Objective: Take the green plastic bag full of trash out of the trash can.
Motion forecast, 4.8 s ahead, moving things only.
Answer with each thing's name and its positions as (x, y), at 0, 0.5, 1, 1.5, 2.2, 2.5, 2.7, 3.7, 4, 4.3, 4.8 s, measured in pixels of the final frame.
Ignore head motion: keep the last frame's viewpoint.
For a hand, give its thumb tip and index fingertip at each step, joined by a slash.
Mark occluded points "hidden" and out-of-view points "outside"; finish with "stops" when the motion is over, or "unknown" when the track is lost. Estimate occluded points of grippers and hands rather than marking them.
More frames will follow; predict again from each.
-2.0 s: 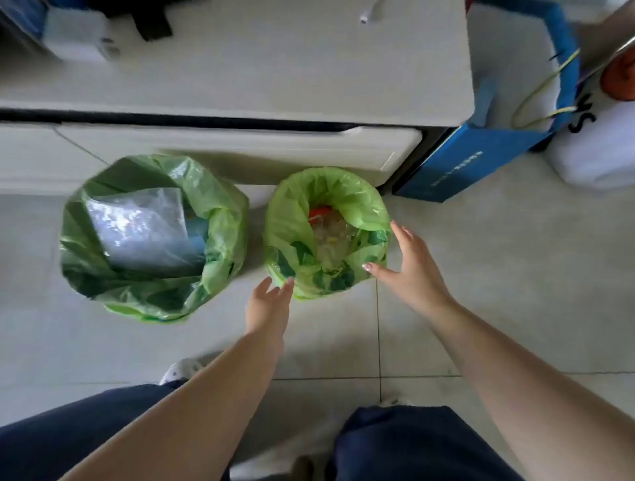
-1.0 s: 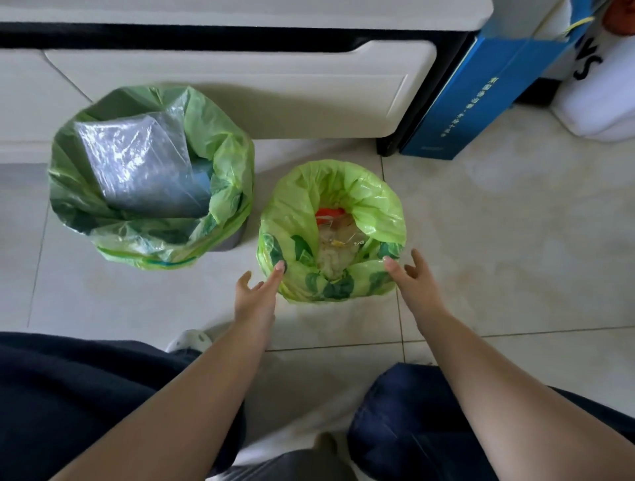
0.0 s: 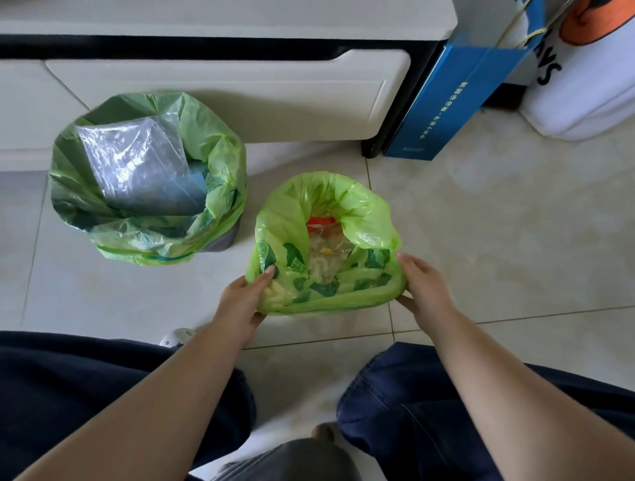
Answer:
green trash bag with food scraps and red wrapper: (326, 245) (327, 242) (345, 220) (340, 230) (314, 206) (325, 218) (323, 218) (340, 123) (341, 120) (347, 87) (329, 32)
small green perforated basket: hidden hidden hidden hidden (353, 229) (353, 229) (323, 253) (333, 183) (334, 205) stops
left hand: (274, 268)/(272, 273) (259, 221)/(258, 222) (280, 187)/(280, 188) (282, 271)/(279, 271) (296, 229)/(302, 237) (281, 255)/(267, 256) (297, 266)/(293, 268) (308, 202)/(310, 204) (314, 196)/(272, 186) (321, 34)/outside unknown
right hand: (398, 251)/(390, 255) (376, 216)/(377, 219) (426, 174)/(430, 165) (406, 227)/(406, 218) (317, 248)/(313, 224) (335, 218)/(346, 207) (337, 205)/(343, 211) (384, 40)/(389, 56) (385, 9)/(384, 17) outside unknown

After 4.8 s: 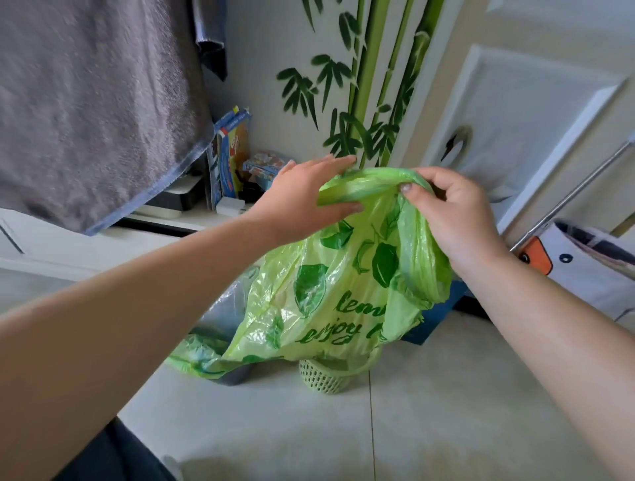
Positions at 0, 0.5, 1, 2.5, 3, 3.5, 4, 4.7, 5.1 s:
green trash bag with food scraps and red wrapper: (342, 273) (319, 384) (333, 450) (324, 415) stops
green trash bag with clear plastic packaging: (210, 332) (210, 332) (210, 332) (210, 332) (227, 314) (222, 334) (214, 362) (213, 350) (208, 335)
left hand: (363, 207)/(355, 155) (335, 303)/(327, 301) (323, 398)/(322, 396) (190, 362)/(190, 361) (181, 319)/(173, 311) (160, 364)/(173, 337) (153, 387)/(159, 407) (143, 376)/(144, 378) (129, 356)/(124, 359)
right hand: (399, 181)/(397, 173) (374, 288)/(374, 292) (366, 396)/(362, 393) (274, 362)/(279, 354) (260, 320)/(270, 315) (271, 345)/(271, 333) (255, 367)/(274, 370) (257, 343)/(282, 340) (259, 317)/(265, 301)

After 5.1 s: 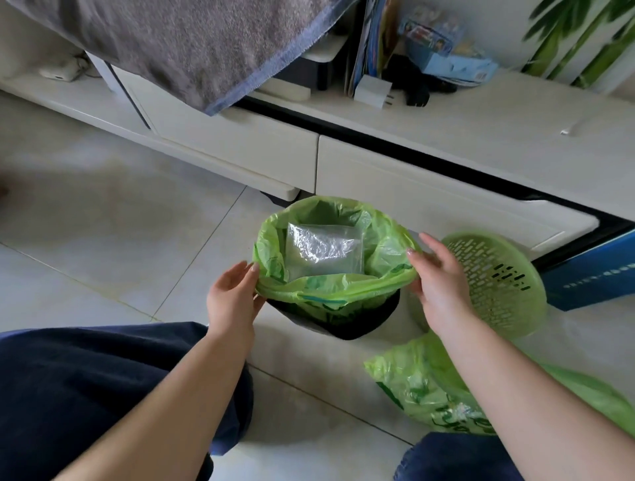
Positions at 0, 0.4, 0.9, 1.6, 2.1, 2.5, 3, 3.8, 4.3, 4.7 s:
green trash bag with clear plastic packaging: (334, 256) (335, 253) (328, 249) (312, 259) (284, 248) (290, 258) (315, 242) (341, 163) (347, 129) (346, 137)
black faceted trash can: (339, 317) (339, 317) (339, 317) (339, 317) (339, 317) (339, 317) (322, 290) (337, 243) (329, 237) (329, 237)
left hand: (256, 264)/(248, 262) (258, 243)/(265, 255) (256, 217)/(248, 213) (251, 261)/(254, 263) (280, 242)/(269, 253) (250, 264)/(241, 262) (276, 289)/(284, 287) (300, 249)/(298, 245) (277, 204)/(251, 191) (193, 33)/outside
right hand: (405, 250)/(416, 230) (404, 210)/(400, 236) (391, 205)/(388, 194) (377, 250)/(363, 239) (273, 279)/(298, 262) (323, 234)/(331, 254) (358, 203)/(362, 221) (389, 118)/(402, 138) (406, 24)/(399, 17) outside

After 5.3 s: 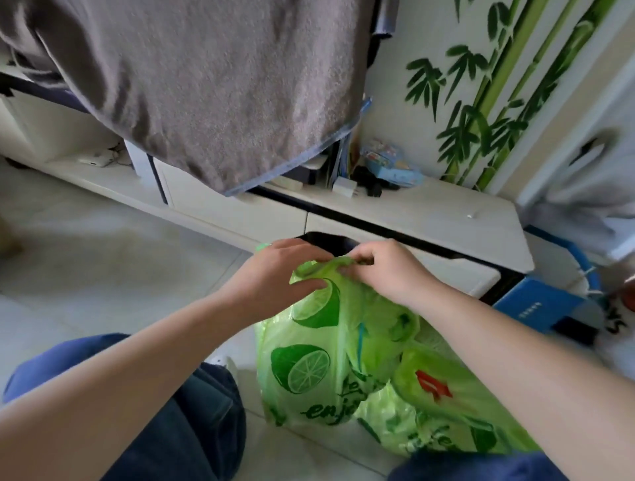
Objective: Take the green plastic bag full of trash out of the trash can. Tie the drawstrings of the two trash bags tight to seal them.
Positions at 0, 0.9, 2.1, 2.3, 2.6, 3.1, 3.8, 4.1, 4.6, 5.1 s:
green trash bag with clear plastic packaging: (327, 342) (304, 370) (301, 359) (301, 359) (299, 359) (309, 376) (300, 376) (297, 383) (308, 367) (303, 379)
left hand: (327, 281)/(333, 253) (298, 329)/(299, 335) (333, 352)/(336, 308) (332, 354)/(336, 317) (336, 350)/(343, 358) (320, 362)/(320, 382) (294, 315)/(292, 319) (308, 315)/(303, 315) (309, 315)/(315, 309) (309, 321)/(314, 314)
right hand: (333, 266)/(334, 269) (324, 354)/(325, 346) (327, 352)/(323, 346) (334, 342)/(329, 339) (336, 324)/(327, 323) (373, 303)/(371, 299) (377, 314)/(365, 305) (372, 318)/(354, 319) (340, 313)/(337, 312) (321, 321)/(322, 324)

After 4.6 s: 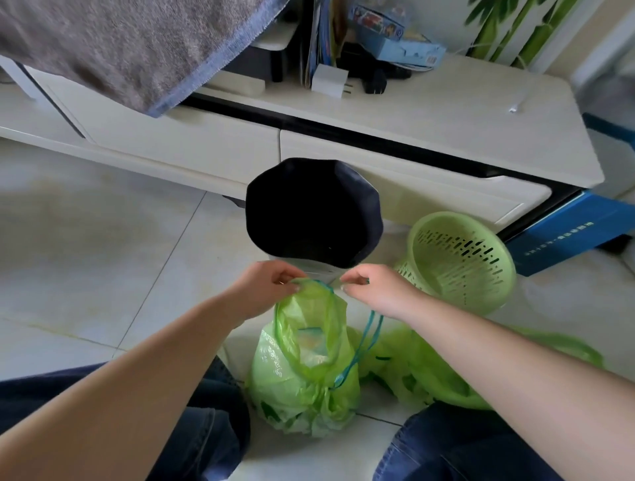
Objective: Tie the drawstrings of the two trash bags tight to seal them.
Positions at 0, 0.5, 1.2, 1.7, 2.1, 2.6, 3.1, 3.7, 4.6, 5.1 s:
green trash bag with clear plastic packaging: (305, 362) (301, 384) (295, 412) (295, 416) (298, 417) (316, 409) (336, 419) (369, 362) (360, 394) (338, 381)
left hand: (298, 288)/(306, 281) (299, 301)/(305, 287) (324, 305)/(331, 325) (311, 342)/(302, 374) (301, 336)/(303, 361) (305, 329)/(321, 351) (347, 315)/(352, 329) (387, 289)/(400, 330) (373, 265)/(378, 307) (353, 267)/(368, 273)
right hand: (341, 283)/(336, 278) (316, 302)/(318, 306) (314, 274)/(312, 280) (354, 227)/(347, 231) (367, 238)/(362, 241) (374, 409)/(389, 437) (378, 327)/(385, 337) (406, 288)/(402, 293) (380, 296)/(377, 309) (396, 301)/(398, 316)

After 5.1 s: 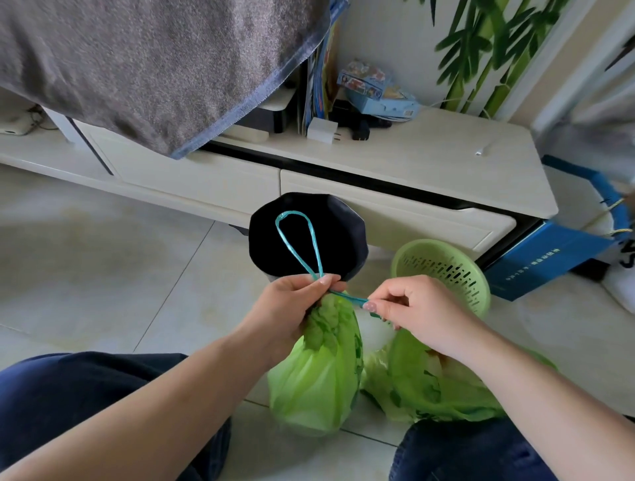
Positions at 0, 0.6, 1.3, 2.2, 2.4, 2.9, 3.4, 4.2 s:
green trash bag with clear plastic packaging: (316, 369) (327, 366) (333, 382) (301, 373) (299, 367) (316, 353) (302, 339) (307, 354)
left hand: (331, 278)/(344, 284) (332, 272)/(351, 271) (337, 323)/(362, 306) (316, 328)/(308, 319) (309, 318)/(284, 333) (252, 333)/(234, 354) (257, 239)/(258, 269) (417, 270)/(413, 255)
right hand: (363, 304)/(364, 316) (364, 305)/(361, 315) (353, 284)/(356, 289) (391, 266)/(384, 268) (405, 264)/(396, 266) (437, 304)/(425, 298) (384, 245)/(378, 245) (500, 360)/(489, 340)

